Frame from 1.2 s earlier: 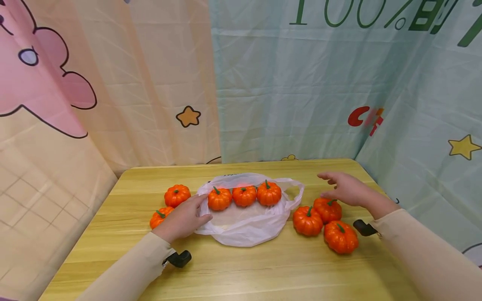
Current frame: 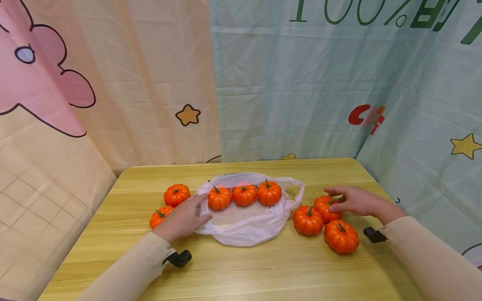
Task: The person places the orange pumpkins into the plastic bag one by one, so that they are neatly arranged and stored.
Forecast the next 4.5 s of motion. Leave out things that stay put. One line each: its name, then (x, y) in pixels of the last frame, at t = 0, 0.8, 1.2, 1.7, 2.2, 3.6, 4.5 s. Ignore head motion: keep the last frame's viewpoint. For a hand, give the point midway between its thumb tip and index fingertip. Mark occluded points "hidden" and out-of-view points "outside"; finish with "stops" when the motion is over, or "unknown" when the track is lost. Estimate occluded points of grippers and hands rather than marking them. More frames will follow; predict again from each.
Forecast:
small orange pumpkin: (328, 208) (327, 208) (328, 205) (327, 191) (314, 177) (237, 198) (226, 215)
right hand: (326, 202) (325, 205) (326, 201) (326, 187) (313, 174) (233, 196) (224, 211)

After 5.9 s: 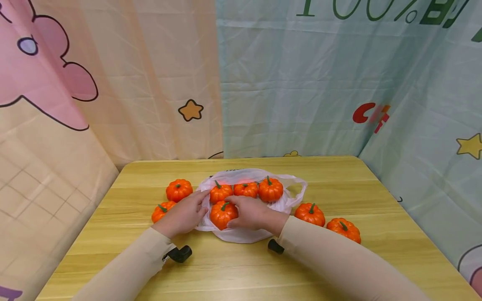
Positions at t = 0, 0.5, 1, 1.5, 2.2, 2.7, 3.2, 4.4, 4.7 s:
right hand: (224, 214) (224, 215) (224, 215) (223, 215) (236, 204) (286, 189) (306, 204) (309, 220) (309, 220)

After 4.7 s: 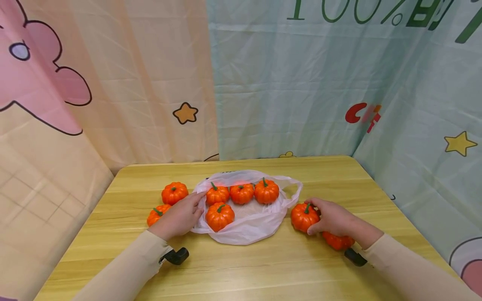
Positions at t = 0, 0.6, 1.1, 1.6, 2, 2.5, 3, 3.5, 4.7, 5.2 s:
small orange pumpkin: (305, 218) (305, 218) (305, 218) (302, 210) (280, 198) (256, 197) (252, 208) (249, 212) (246, 213) hidden
right hand: (305, 219) (305, 220) (305, 219) (301, 211) (279, 197) (256, 197) (252, 207) (248, 212) (246, 212) unknown

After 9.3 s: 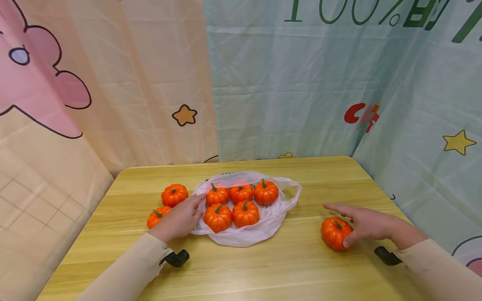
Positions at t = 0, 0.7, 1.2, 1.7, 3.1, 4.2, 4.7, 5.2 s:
small orange pumpkin: (337, 234) (337, 234) (337, 234) (337, 234) (314, 209) (268, 199) (269, 206) (269, 208)
right hand: (333, 227) (339, 234) (338, 234) (337, 234) (313, 210) (270, 200) (271, 205) (271, 209)

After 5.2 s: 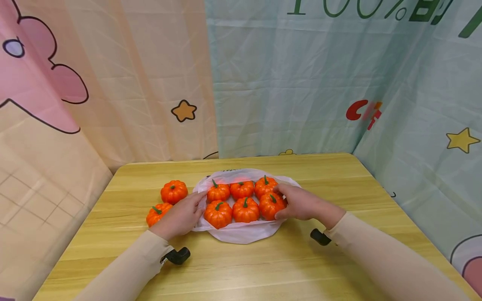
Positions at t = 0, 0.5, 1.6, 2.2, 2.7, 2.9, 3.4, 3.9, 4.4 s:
left hand: (206, 199) (205, 199) (205, 199) (204, 199) (193, 195) (182, 193) (162, 208) (162, 216) (163, 215)
right hand: (272, 206) (271, 210) (271, 210) (271, 209) (271, 209) (271, 208) (271, 208) (273, 207) (283, 188)

